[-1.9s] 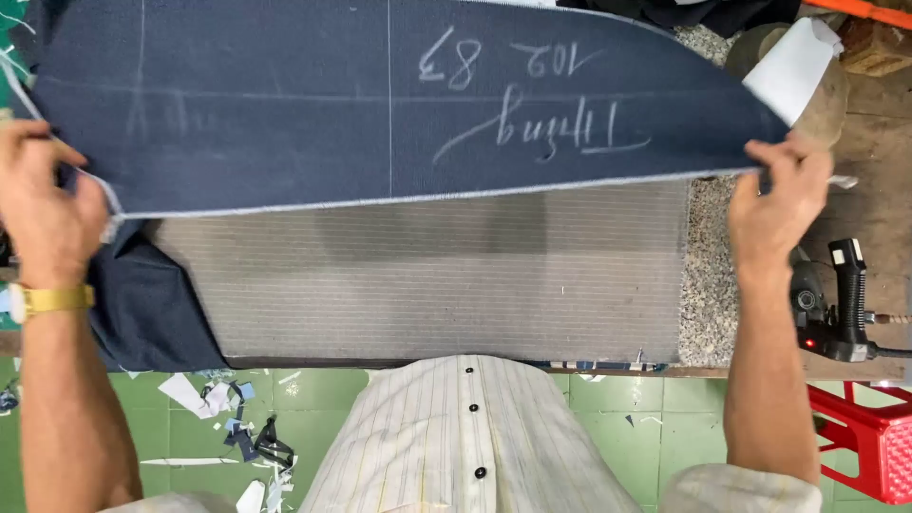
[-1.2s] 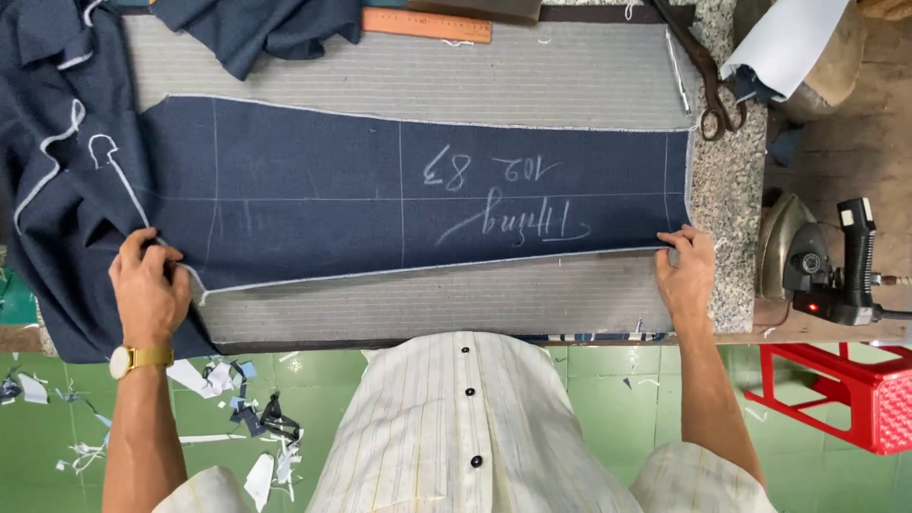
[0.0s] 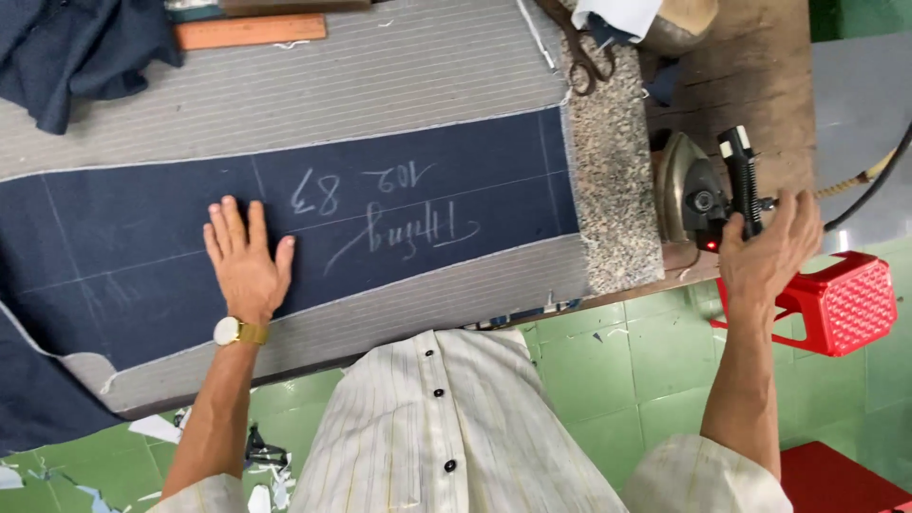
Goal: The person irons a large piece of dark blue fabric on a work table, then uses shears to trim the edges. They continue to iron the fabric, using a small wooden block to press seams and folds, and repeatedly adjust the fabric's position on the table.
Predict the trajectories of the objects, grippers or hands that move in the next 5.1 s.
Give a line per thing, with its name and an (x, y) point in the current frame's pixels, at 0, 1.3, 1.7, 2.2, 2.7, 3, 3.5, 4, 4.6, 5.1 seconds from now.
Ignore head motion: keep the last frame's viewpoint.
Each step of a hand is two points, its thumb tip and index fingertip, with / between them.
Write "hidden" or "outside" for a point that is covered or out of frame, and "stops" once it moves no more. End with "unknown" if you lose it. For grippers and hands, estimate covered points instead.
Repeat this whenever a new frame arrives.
steam iron with black handle and hose: (708, 197) (710, 221) (499, 245) (421, 178) (580, 159) (523, 180) (198, 240) outside (228, 234) (531, 156)
left hand: (290, 236)/(255, 204) (210, 297)/(175, 282) (234, 263)/(204, 239) (231, 264)/(202, 240) (231, 262)/(199, 240) (233, 263)/(197, 240) (116, 330)/(88, 327) (99, 351)/(72, 341) (104, 349)/(74, 338) (109, 344)/(80, 331)
right hand: (736, 217)/(784, 191) (705, 183)/(720, 195) (456, 235)/(484, 222) (375, 150)/(399, 144) (560, 102)/(595, 111) (491, 136)/(526, 148) (110, 257)/(165, 233) outside (142, 242)/(183, 238) (507, 106)/(531, 126)

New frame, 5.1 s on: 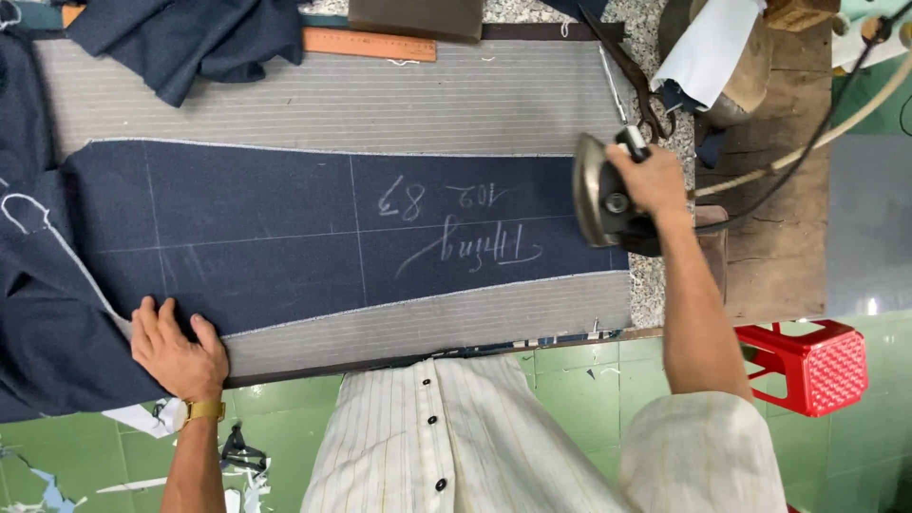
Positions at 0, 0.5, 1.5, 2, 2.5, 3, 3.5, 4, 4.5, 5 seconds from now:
steam iron with black handle and hose: (616, 197) (509, 218) (220, 299) (422, 269) (627, 242) (646, 274) (762, 265) (750, 251) stops
large dark metal tailor's shears: (634, 78) (634, 78) (634, 78) (634, 78) (634, 78) (634, 78) (634, 78) (634, 78) (631, 81) (679, 206)
left hand: (195, 317)/(170, 301) (193, 322)/(164, 307) (70, 387)/(77, 366) (261, 282)/(253, 272) (304, 265)/(286, 260) (308, 271)/(293, 262) (319, 282)/(285, 274) (327, 277)/(295, 268) stops
right hand: (608, 150)/(622, 170) (465, 209)/(491, 200) (123, 355)/(158, 326) (377, 278)/(386, 258) (634, 206)/(647, 222) (660, 249)/(685, 271) (786, 226)/(800, 258) (767, 183)/(789, 176) (666, 135)/(662, 112) (705, 234)/(687, 215)

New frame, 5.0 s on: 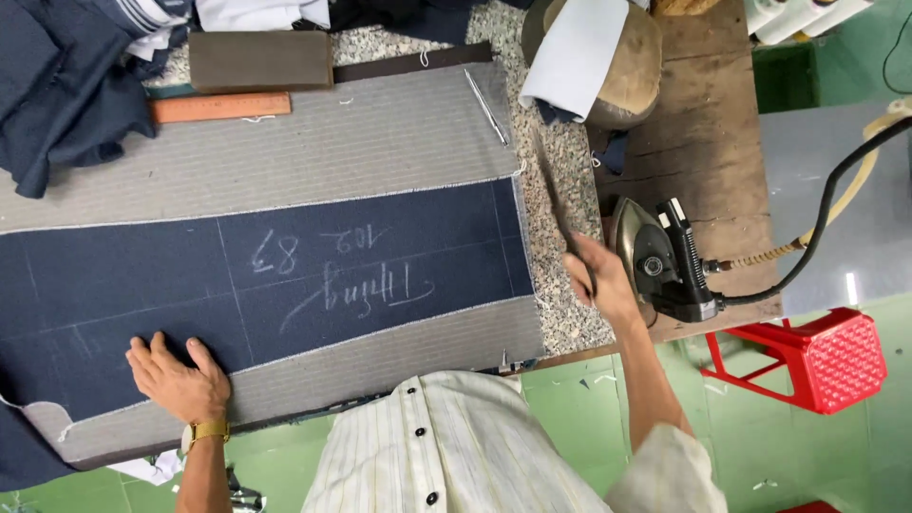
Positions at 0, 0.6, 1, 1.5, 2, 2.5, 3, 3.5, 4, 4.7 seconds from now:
dark blue chalk-marked trouser panel: (234, 291) (234, 291) (234, 291) (234, 291) (234, 291) (234, 291) (234, 291) (234, 291) (234, 291) (202, 322)
large dark metal tailor's shears: (560, 221) (551, 255) (547, 253) (546, 250) (552, 344) (496, 375) (520, 364) (323, 329) (141, 450) (114, 459)
left hand: (191, 341)/(158, 334) (189, 340)/(157, 335) (189, 342)/(157, 335) (188, 344)/(156, 337) (282, 321)/(271, 302) (307, 319)/(295, 301) (308, 318)/(297, 303) (177, 375)/(149, 362) (82, 436)/(73, 439) outside
right hand: (561, 255)/(560, 231) (560, 293)/(570, 272) (555, 294)/(561, 270) (546, 285)/(557, 264) (546, 387)/(527, 394) (477, 404)/(472, 399) (496, 404)/(492, 400) (354, 374)/(360, 340) (186, 458)/(188, 444) (163, 474)/(179, 448)

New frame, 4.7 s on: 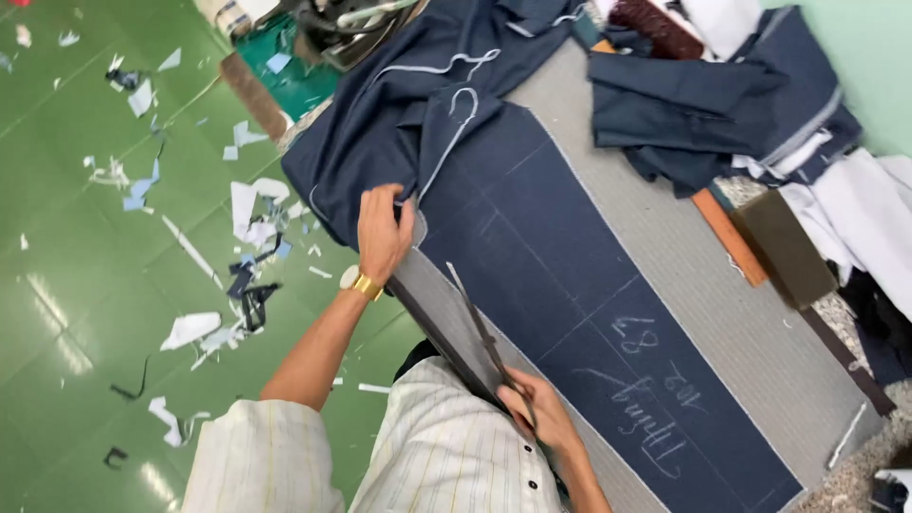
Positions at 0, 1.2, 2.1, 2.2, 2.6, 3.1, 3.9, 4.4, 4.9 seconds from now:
dark blue chalk-marked trouser panel: (586, 319) (583, 315) (601, 320) (603, 317) (590, 309) (592, 315) (588, 316) (588, 316) (573, 304)
large dark metal tailor's shears: (487, 342) (546, 351) (730, 374) (770, 389) (806, 391) (818, 409) (819, 416) stops
left hand: (407, 201)/(403, 193) (531, 232)/(532, 236) (404, 145)/(406, 150) (370, 135)/(367, 138) (386, 190)/(384, 199) (498, 199)/(501, 179) (535, 301)/(540, 270) (457, 287)/(463, 278) (487, 259)/(487, 245)
right hand: (497, 388)/(484, 364) (559, 397)/(538, 373) (717, 424)/(739, 399) (758, 435)/(785, 410) (812, 443)/(826, 407) (822, 464)/(846, 448) (633, 472)/(646, 459) (602, 443)/(606, 430) (677, 506)/(694, 501)

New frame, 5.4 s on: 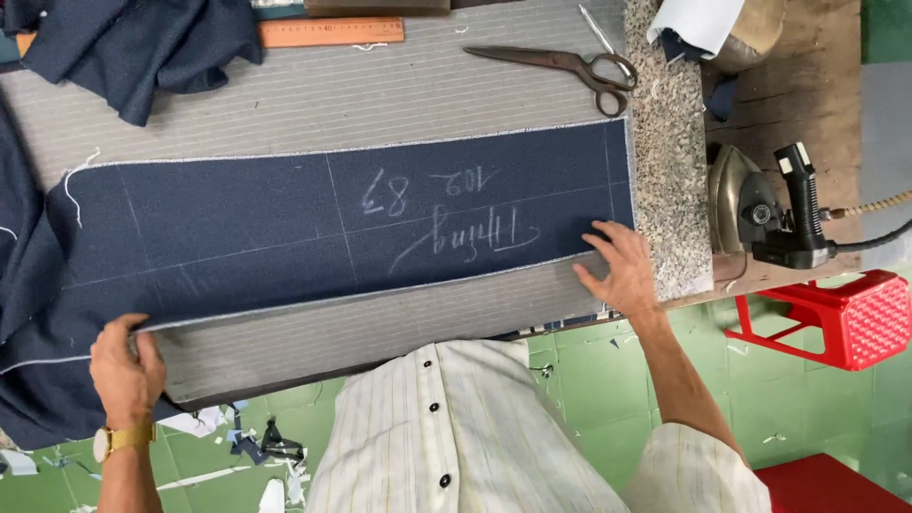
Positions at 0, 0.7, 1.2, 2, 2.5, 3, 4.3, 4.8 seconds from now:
dark blue chalk-marked trouser panel: (342, 232) (350, 218) (259, 83) (325, 237) (348, 272) (358, 248) (333, 242) (333, 242)
left hand: (142, 336)/(146, 318) (141, 331)/(143, 313) outside (123, 389)/(128, 365) (121, 377)/(134, 356) (107, 272)/(101, 272) (345, 242)/(317, 209) (504, 217)/(485, 201)
right hand: (574, 263)/(584, 235) (628, 216)/(615, 200) unknown

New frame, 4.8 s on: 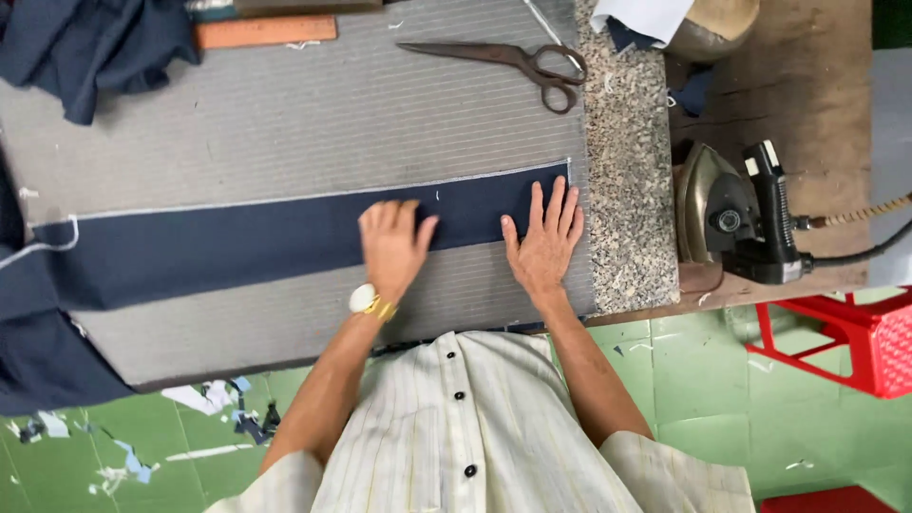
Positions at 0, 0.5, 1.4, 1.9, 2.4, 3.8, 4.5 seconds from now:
steam iron with black handle and hose: (732, 217) (732, 217) (735, 227) (496, 213) (564, 220) (490, 229) (395, 248)
left hand: (433, 220)/(414, 203) (388, 209)/(385, 224) (311, 296)/(285, 272) (325, 248)/(289, 228) (328, 248)/(291, 224) (337, 251)/(310, 219) (186, 288)/(147, 269)
right hand: (502, 216)/(536, 183) (651, 206)/(691, 180) (718, 193)/(741, 196) (442, 243)/(464, 220) (519, 242)/(542, 235) (442, 269)/(469, 245) (326, 291)/(357, 266)

